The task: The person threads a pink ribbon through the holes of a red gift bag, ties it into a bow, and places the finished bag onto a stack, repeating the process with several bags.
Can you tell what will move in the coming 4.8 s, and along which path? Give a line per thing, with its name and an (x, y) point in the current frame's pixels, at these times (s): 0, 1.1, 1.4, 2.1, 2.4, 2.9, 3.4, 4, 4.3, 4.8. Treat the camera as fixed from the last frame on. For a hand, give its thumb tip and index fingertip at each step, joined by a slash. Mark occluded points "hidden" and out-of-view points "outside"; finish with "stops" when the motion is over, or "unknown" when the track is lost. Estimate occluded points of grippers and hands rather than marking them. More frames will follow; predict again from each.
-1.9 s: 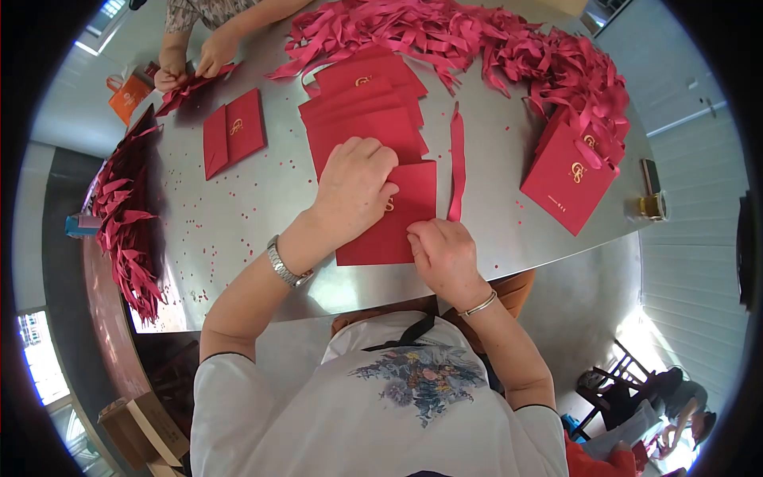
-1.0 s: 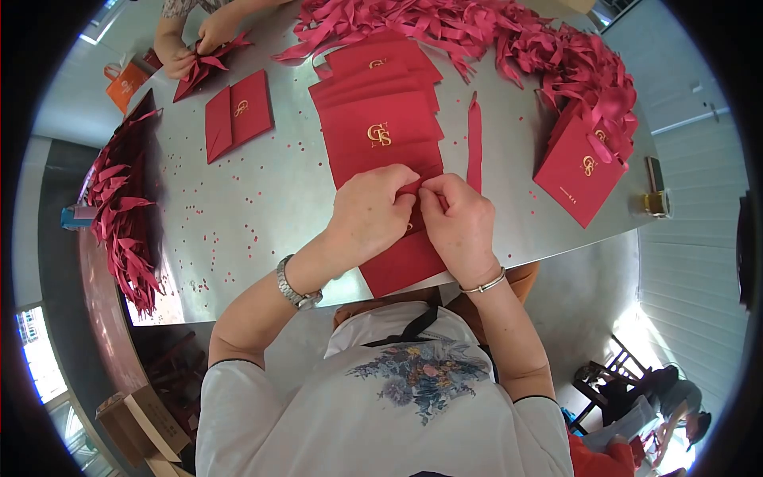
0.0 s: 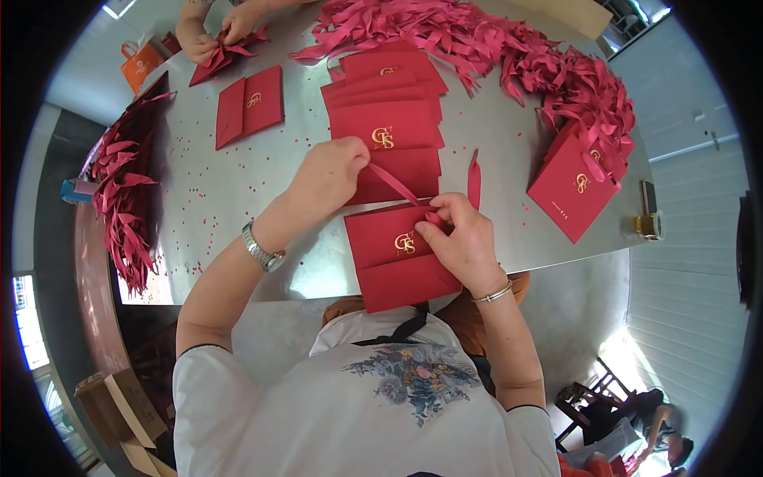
red gift bag with gold logo: (403, 254) (374, 229) (382, 227) (402, 232) (399, 238) (395, 235) (403, 229) stops
pink satin ribbon: (453, 210) (418, 194) (444, 197) (439, 195) (438, 196) (429, 190) (427, 176) (419, 184) (431, 186) (429, 189)
left hand: (361, 158)/(361, 161) (327, 213)/(326, 210) (336, 207)/(335, 202) (370, 212)/(371, 206) (374, 215)/(380, 208) (371, 216)/(373, 204) (367, 218)/(370, 205) (368, 221)/(369, 214) (368, 215)/(368, 207) (364, 209)/(370, 201)
right hand: (419, 223)/(435, 205) (507, 220)/(507, 213) (541, 239)/(546, 226) (397, 244)/(406, 222) (387, 224)/(394, 221) (388, 216)/(395, 220) (385, 215)/(387, 220) (388, 219)/(390, 226) (391, 221)/(398, 223) (382, 215)/(387, 216)

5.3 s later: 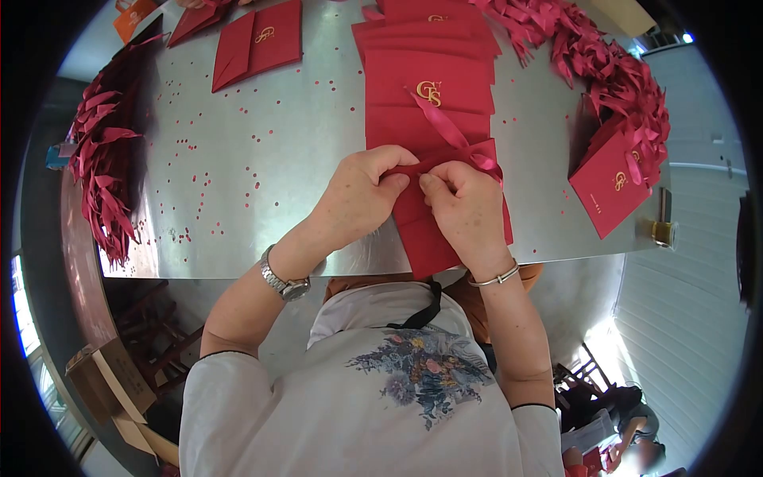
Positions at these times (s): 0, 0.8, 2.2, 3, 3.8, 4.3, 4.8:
pink satin ribbon: (483, 161) (488, 157) (490, 176) (471, 220) (455, 198) (439, 177) (427, 171)
left hand: (404, 175)/(412, 164) (403, 183)/(415, 170) (403, 189)/(417, 185) (383, 176)/(391, 174) (371, 158)/(378, 154) (327, 65)/(330, 55) (382, 93)/(382, 88)
right hand: (424, 176)/(427, 182) (423, 185)/(430, 187) (407, 205)/(429, 189) (446, 249)/(502, 211) (448, 228)/(506, 191) (452, 223)/(499, 183) (450, 223)/(495, 183)

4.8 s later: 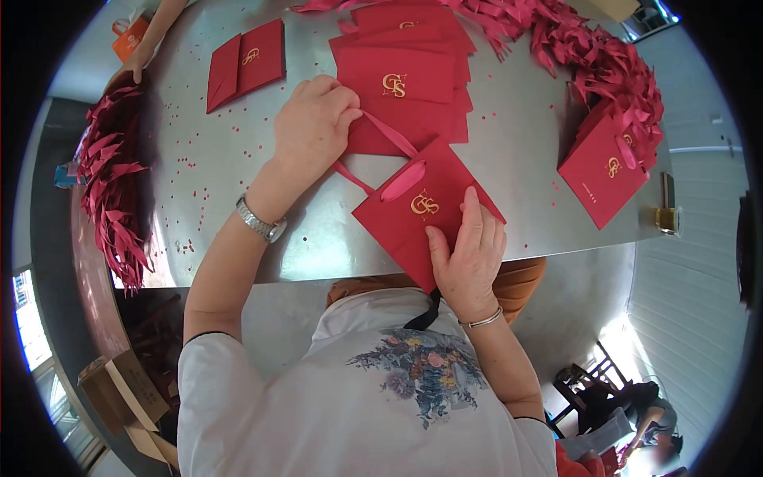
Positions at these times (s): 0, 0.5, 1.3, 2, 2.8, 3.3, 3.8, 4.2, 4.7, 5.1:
red gift bag with gold logo: (429, 215) (428, 214) (405, 179) (425, 201) (437, 216) (420, 220) (415, 223) (414, 223) (418, 224) (421, 232)
pink satin ribbon: (404, 181) (407, 180) (397, 85) (440, 101) (471, 125) (462, 132) stops
pink satin ribbon: hidden hidden hidden (532, 104) (522, 140) (506, 145) (504, 156) (505, 159) (513, 160) (524, 170)
pink satin ribbon: hidden hidden hidden (506, 33) (519, 111) stops
left hand: (353, 111)/(352, 106) (371, 116)/(377, 99) (368, 158)/(378, 136) (415, 166)/(426, 127) (445, 170)/(445, 146) (429, 169)/(434, 153) (424, 172)/(430, 163) (427, 174)/(435, 164) (427, 170)/(438, 161) (429, 180)/(445, 174)
right hand: (432, 230)/(471, 187) (438, 227)/(483, 173) (463, 102)/(472, 79) (553, 158)/(553, 154) (470, 201)/(471, 178) (449, 211)/(444, 195) (454, 186)/(461, 185) (446, 178)/(455, 184) (441, 179)/(452, 163) (433, 191)/(454, 181)

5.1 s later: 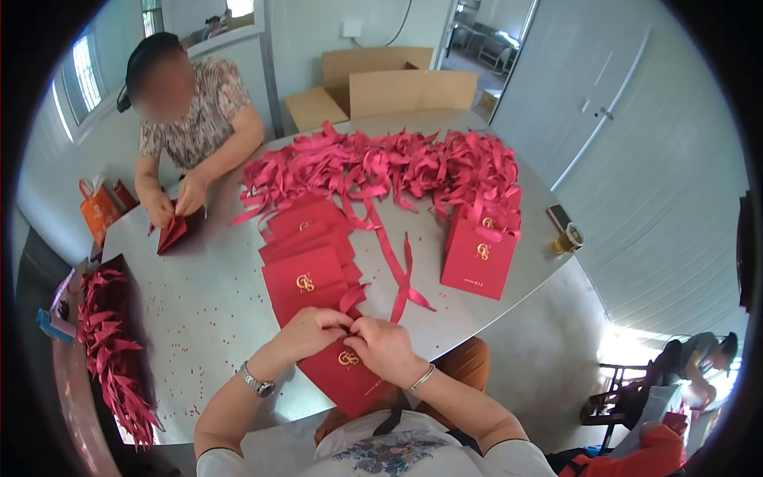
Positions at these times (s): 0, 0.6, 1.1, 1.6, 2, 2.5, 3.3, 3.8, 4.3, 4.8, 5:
red gift bag with gold logo: (351, 366) (351, 367) (350, 366) (338, 358) (338, 356) (340, 360) (332, 364) (325, 358) (327, 361) (333, 363) (338, 362)
pink satin ribbon: (401, 301) (379, 319) (378, 323) (363, 319) (373, 324) (336, 337) (333, 336) (327, 333) (330, 341) (351, 374) (350, 376)
left hand: (343, 333)/(353, 325) (301, 293)/(301, 286) (318, 358)/(312, 349) (306, 346)/(300, 342) (309, 343)/(303, 340) (318, 349)/(316, 342) (315, 349)/(317, 342) (316, 350)/(318, 345) (308, 351)/(317, 349) stops
right hand: (349, 339)/(358, 328) (355, 347)/(360, 325) (358, 345)/(357, 318) (430, 308)/(429, 303) (457, 353)/(447, 326) (368, 356)/(363, 349) (329, 353)/(335, 355) (329, 352)/(334, 353) (324, 358)/(331, 358) (357, 380)/(363, 348) (367, 385)/(386, 331)

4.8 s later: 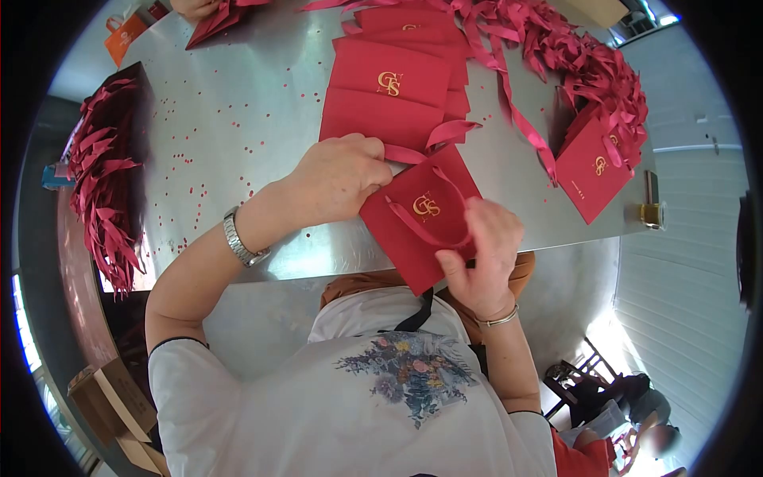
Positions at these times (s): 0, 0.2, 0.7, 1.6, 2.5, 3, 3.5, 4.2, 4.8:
red gift bag with gold logo: (427, 218) (424, 218) (421, 217) (417, 220) (506, 200) (579, 167) (584, 183) stops
red gift bag with gold logo: (385, 94) (385, 94) (385, 94) (385, 94) (385, 94) (385, 94) (385, 94) (381, 86) (422, 194)
pink satin ribbon: (448, 131) (447, 132) (450, 132) (449, 130) (534, 141) (618, 135) hidden hidden hidden
pink satin ribbon: (444, 243) (440, 247) (407, 182) (401, 185) (508, 175) (610, 150) (605, 161) stops
pink satin ribbon: (515, 114) (515, 114) (515, 114) (515, 114) (515, 114) (512, 128) (525, 188) (496, 170) (524, 163)
left hand: (374, 184)/(373, 186) (371, 182)/(374, 182) (311, 84)/(313, 79) (380, 118)/(387, 115) (478, 186)/(470, 165) (515, 146)/(516, 141) (489, 212)/(485, 208) (395, 62)/(400, 39) (435, 159)/(439, 150)
right hand: (430, 249)/(463, 209) (429, 256)/(487, 196) (427, 257)/(461, 201) (431, 261)/(451, 210) (551, 230)/(561, 212) (598, 205)/(616, 202) (505, 245)/(505, 227) (493, 155)/(490, 144) (464, 163)/(470, 158)

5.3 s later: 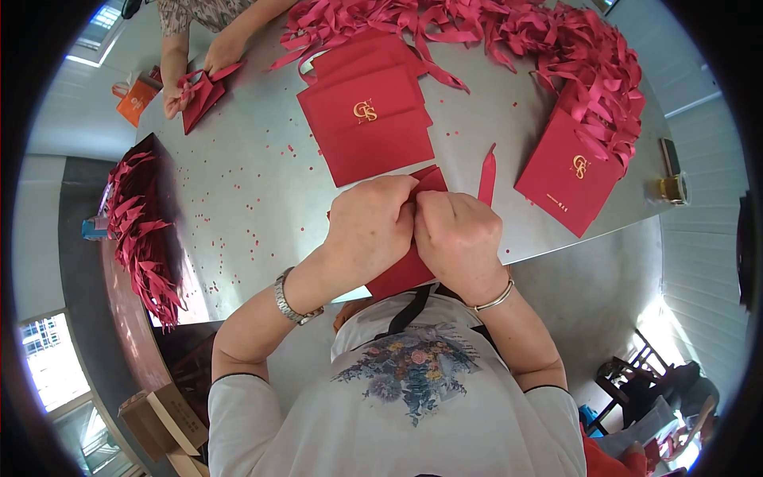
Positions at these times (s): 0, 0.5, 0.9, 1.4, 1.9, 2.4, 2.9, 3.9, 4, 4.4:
red gift bag with gold logo: (399, 238) (401, 237) (408, 235) (411, 244) (396, 259) (394, 262) (408, 266) (398, 260) (402, 255) (408, 225)
pink satin ribbon: (486, 185) (486, 190) (492, 189) (496, 197) (487, 215) (407, 227) (427, 228) (433, 226) (441, 234) (456, 204)
left hand: (406, 204)/(410, 187) (396, 203)/(400, 194) (405, 206)/(414, 191) (405, 215)/(413, 205) (396, 219)/(400, 216) (301, 181)/(301, 168) (354, 251)/(351, 238) (357, 241)/(357, 240) (362, 230)/(360, 229) (368, 195)/(370, 195)
right hand: (429, 211)/(432, 216) (420, 207)/(425, 205) (428, 204)/(430, 199) (422, 211)/(429, 199) (405, 240)/(416, 213) (413, 238)/(407, 202) (435, 233)/(431, 200) (450, 241)/(451, 210) (461, 261)/(454, 224) (510, 270)/(506, 230)

